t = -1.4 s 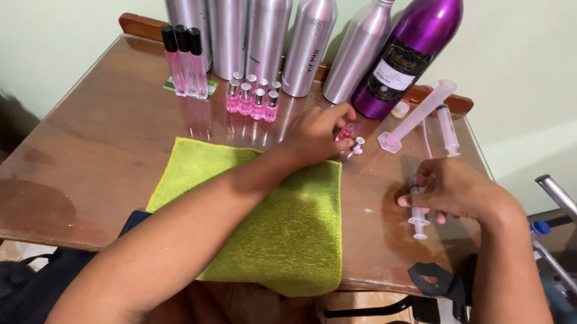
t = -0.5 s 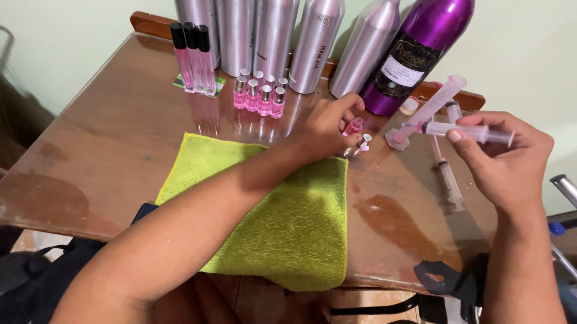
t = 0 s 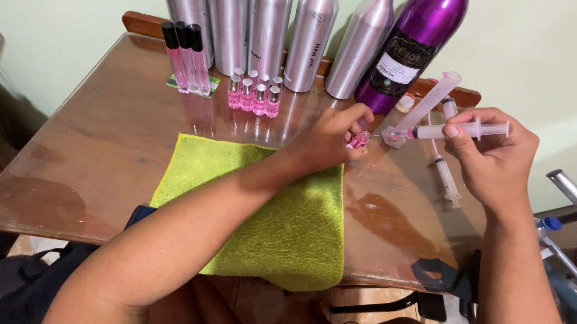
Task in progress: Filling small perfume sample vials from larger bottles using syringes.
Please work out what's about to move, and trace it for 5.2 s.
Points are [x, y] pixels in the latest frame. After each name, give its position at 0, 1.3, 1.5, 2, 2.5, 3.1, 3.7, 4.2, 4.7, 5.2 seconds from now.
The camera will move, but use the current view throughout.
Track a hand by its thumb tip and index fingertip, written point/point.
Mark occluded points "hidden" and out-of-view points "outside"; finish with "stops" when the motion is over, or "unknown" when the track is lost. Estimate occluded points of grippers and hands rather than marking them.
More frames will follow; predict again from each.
small glass vial of pink perfume: [359, 140] hidden hidden hidden hidden hidden hidden hidden hidden [375, 165]
small syringe with needle: [455, 131] [406, 132] [410, 133] [412, 140] [414, 142] [429, 139] [438, 136] [434, 136] [423, 138] [419, 135]
left hand: [360, 152]/[370, 127] [404, 148]/[404, 145] [410, 148]/[406, 140] [413, 148]/[386, 162] [419, 150]/[400, 160] [425, 139]/[396, 158] [433, 144]/[401, 159] [430, 144]/[397, 161] [421, 149]/[401, 161] [385, 187]/[388, 149]
right hand: [447, 124]/[451, 126] [417, 121]/[413, 117] [430, 117]/[421, 111] [421, 121]/[417, 116] [422, 123]/[417, 125] [431, 121]/[435, 112] [452, 105]/[456, 118] [454, 106]/[451, 115] [439, 115]/[432, 114] [429, 115]/[415, 111]

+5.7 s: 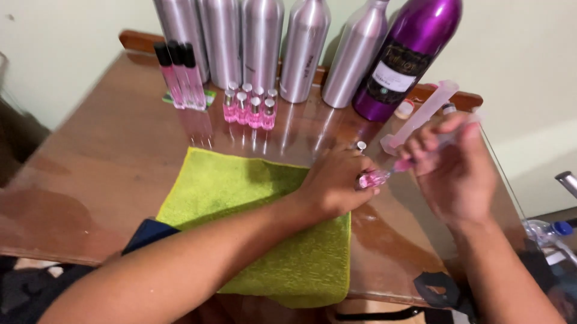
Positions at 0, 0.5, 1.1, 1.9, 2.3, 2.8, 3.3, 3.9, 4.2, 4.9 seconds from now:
small glass vial of pink perfume: [372, 179] [388, 194] stops
small syringe with needle: [433, 147] [467, 177] [462, 174] [473, 176] [471, 174] [479, 176] [478, 174] [482, 176] [474, 174] [484, 175]
left hand: [377, 191]/[373, 181] [390, 206]/[390, 186] [387, 204]/[376, 199] [390, 204]/[382, 196] [387, 204]/[382, 197] [389, 205]/[395, 184] [388, 207]/[389, 193] [388, 208]/[395, 179] [389, 205]/[389, 193] [390, 207]/[396, 183]
right hand: [475, 128]/[439, 138] [510, 148]/[514, 174] [511, 145]/[510, 170] [532, 141]/[527, 179] [519, 140]/[515, 171] [518, 162]/[530, 186] [528, 141]/[521, 172] [531, 149]/[531, 183] [528, 144]/[520, 166] [530, 150]/[535, 182]

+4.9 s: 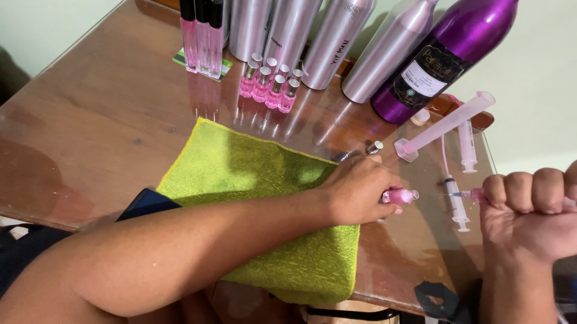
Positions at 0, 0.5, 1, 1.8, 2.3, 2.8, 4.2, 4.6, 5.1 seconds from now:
small glass vial of pink perfume: [399, 196] [399, 194] [375, 132] [371, 150] [376, 170] [375, 171] [377, 172] [366, 141] [367, 153]
small syringe with needle: [503, 195] [503, 189] [413, 192] [404, 204] stops
small roller-ball plug: hidden hidden [375, 161] [389, 159] [384, 169] [382, 170] [386, 170] [376, 131] [378, 146]
silver vial cap: [375, 147] [375, 147] [375, 147] [375, 147] [375, 147] [375, 147] [375, 147] [382, 145] [394, 141]
left hand: [399, 214]/[408, 190] [398, 215]/[403, 195] [377, 153]/[375, 136] [369, 163]/[369, 152] [371, 187]/[368, 177] [380, 187]/[371, 176] [381, 190]/[377, 173] [369, 155]/[359, 151] [367, 165]/[366, 151]
right hand: [568, 177]/[562, 211] outside/[561, 196] [395, 199]/[395, 196] [391, 167]/[392, 159] [395, 165]/[389, 158] [397, 173]/[385, 163] [394, 172]/[389, 155] [378, 163]/[366, 143] [393, 145]/[396, 128]

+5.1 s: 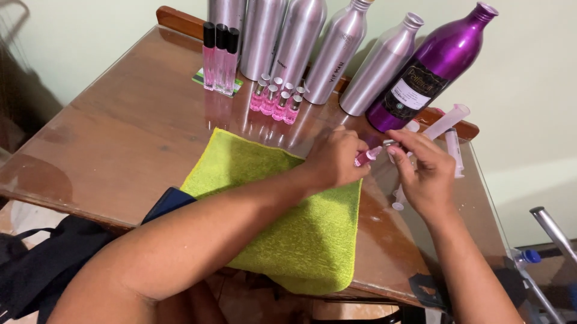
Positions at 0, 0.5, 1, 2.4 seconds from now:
small glass vial of pink perfume: [366, 157] [369, 159] [378, 156] hidden
silver vial cap: [389, 144] [380, 153] [391, 152] hidden
left hand: [367, 167]/[365, 154] [371, 171]/[370, 159] [383, 172]/[374, 157] [372, 179]/[362, 179]
right hand: [388, 147]/[390, 132] [375, 159]/[377, 137] [381, 165]/[398, 124] [376, 152]/[387, 122]

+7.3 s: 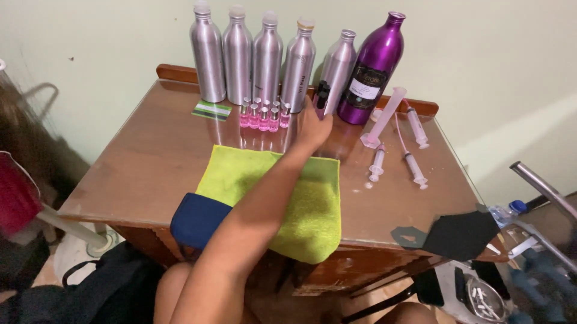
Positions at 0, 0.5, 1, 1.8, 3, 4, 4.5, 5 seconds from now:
slim pale pink spray bottle with black top: [322, 99] [328, 108] hidden hidden [336, 111] stops
slim pale pink spray bottle: [323, 104] [327, 114] [347, 121] [356, 132] [357, 135] [347, 138] [355, 133] [356, 135]
black spray cap with dip tube: [324, 92] [331, 103] [357, 109] [372, 120] [372, 121] [444, 122] [389, 190] [389, 190]
left hand: [332, 119]/[308, 100] [331, 123]/[308, 106] [349, 129]/[335, 119] [359, 137]/[357, 134] [361, 139]/[360, 142] [361, 144]/[350, 152] [361, 134]/[360, 136] [365, 135]/[364, 126]

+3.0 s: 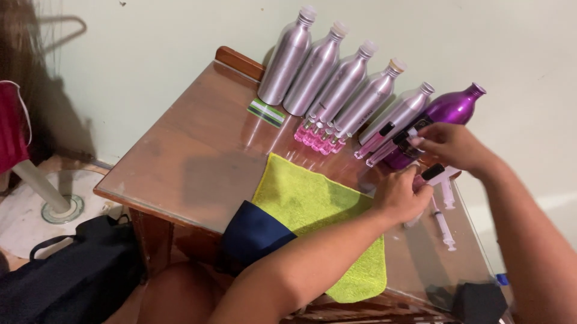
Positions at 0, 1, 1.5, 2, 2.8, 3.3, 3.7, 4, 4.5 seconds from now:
slim pale pink spray bottle: [420, 181] [412, 181] [410, 176] [408, 178] [417, 187] stops
black spray cap with dip tube: [433, 171] [504, 194] [425, 237] stops
large syringe with pink tube: [447, 192] [447, 192] [447, 192] [449, 187] [515, 170] outside [556, 103] [531, 103] [537, 101]
left hand: [425, 186]/[420, 187] [423, 191]/[412, 195] [417, 179]/[412, 180] [419, 181]/[416, 171] [426, 189]/[424, 188] [424, 191]/[423, 193] [423, 190]/[420, 194] stops
right hand: [411, 147]/[417, 139] [503, 206]/[495, 193] [447, 238]/[454, 225] [443, 201]/[453, 197] [528, 184]/[531, 182] outside outside [555, 114]/[550, 119] [552, 110]/outside

